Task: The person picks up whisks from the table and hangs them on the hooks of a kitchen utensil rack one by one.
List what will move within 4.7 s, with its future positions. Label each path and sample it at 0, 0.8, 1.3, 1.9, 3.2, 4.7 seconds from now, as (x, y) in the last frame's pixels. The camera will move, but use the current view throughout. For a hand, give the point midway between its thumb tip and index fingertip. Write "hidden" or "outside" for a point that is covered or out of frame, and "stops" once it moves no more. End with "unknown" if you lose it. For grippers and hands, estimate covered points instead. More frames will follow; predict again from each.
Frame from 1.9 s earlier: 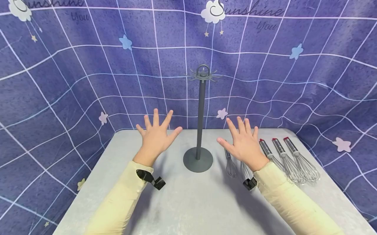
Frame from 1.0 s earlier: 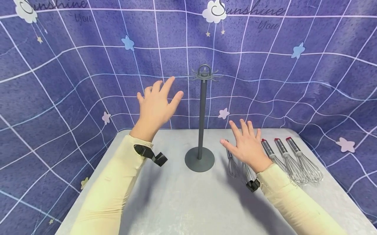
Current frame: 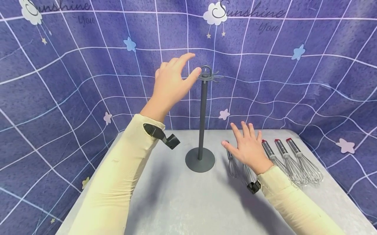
left hand: (194, 61) (202, 62) (208, 66) (208, 70) stops

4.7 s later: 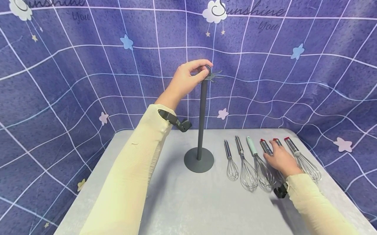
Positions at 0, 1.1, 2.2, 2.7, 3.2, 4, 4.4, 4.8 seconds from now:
small steel whisk: (230, 160) (230, 160) (230, 160) (230, 160) (230, 159) (228, 157) (229, 146) (231, 134)
right hand: (263, 147) (264, 149) (242, 143) (228, 148) (225, 158) (225, 152) (225, 141) (227, 131)

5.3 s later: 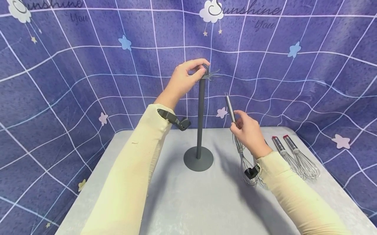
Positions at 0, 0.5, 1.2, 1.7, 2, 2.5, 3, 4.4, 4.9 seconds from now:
small steel whisk: (233, 121) (235, 117) (237, 111) (233, 110) (230, 111) (224, 112) (219, 112) (215, 109) (215, 109)
right hand: (229, 118) (230, 113) (234, 109) (231, 109) (228, 110) (223, 112) (217, 112) (223, 116) (227, 118)

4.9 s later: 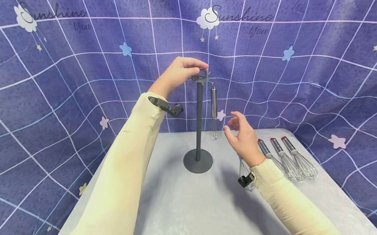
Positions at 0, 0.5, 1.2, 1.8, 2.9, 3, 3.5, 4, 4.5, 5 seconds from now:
larger all-steel whisk: (242, 163) (242, 163) (242, 163) (242, 163) (242, 163) (242, 163) (241, 162) (240, 160) (241, 150) (240, 143)
right hand: (224, 120) (226, 122) (228, 122) (234, 124) (232, 148) (233, 149) (237, 156) (237, 154) (236, 145) (237, 139)

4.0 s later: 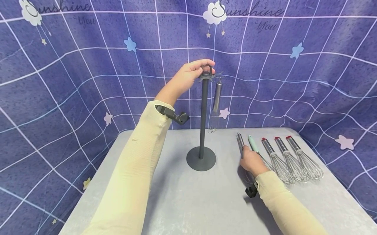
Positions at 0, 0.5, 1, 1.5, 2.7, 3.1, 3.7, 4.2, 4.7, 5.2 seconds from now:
larger all-steel whisk: (245, 159) (246, 149) (245, 142) (246, 137) (245, 127) (245, 123) (244, 120) (244, 118) (242, 117) (238, 117)
right hand: (241, 152) (240, 143) (241, 138) (242, 133) (239, 126) (239, 124) (238, 122) (238, 121) (237, 122) (233, 123)

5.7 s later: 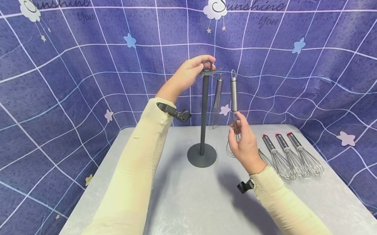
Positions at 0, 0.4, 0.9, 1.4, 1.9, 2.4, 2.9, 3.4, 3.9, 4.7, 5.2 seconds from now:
larger all-steel whisk: (235, 114) (232, 115) (229, 116) (226, 116) (225, 117) (224, 117) (224, 118) (222, 118) (219, 118) (217, 116) (216, 116)
right hand: (230, 121) (228, 122) (225, 123) (223, 123) (222, 123) (221, 124) (220, 125) (219, 125) (216, 130) (210, 137) (208, 141)

